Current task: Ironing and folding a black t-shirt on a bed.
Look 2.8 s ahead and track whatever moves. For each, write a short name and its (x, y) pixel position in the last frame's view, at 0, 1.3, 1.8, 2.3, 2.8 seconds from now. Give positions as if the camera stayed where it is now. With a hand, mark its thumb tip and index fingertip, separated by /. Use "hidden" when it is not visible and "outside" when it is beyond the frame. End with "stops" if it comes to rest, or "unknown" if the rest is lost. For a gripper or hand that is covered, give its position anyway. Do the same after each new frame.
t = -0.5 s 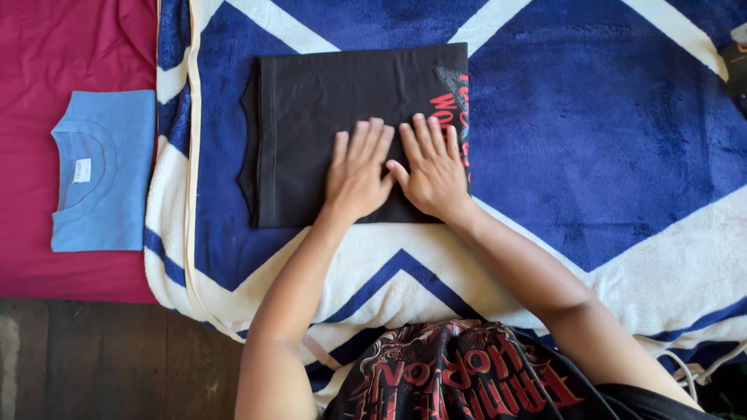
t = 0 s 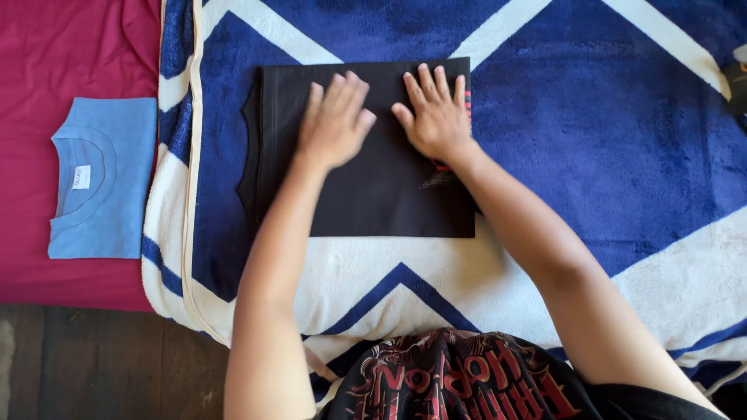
black t-shirt with red lettering: (360, 149) (344, 133) (438, 176) (445, 186) (445, 186)
left hand: (361, 113)/(350, 79) (438, 207)/(444, 181) (546, 264)/(548, 222) (353, 128)/(348, 103) (347, 113)/(342, 108)
right hand: (399, 107)/(413, 69) (440, 82)/(448, 89) (560, 113)/(574, 97) (726, 82)/outside unknown

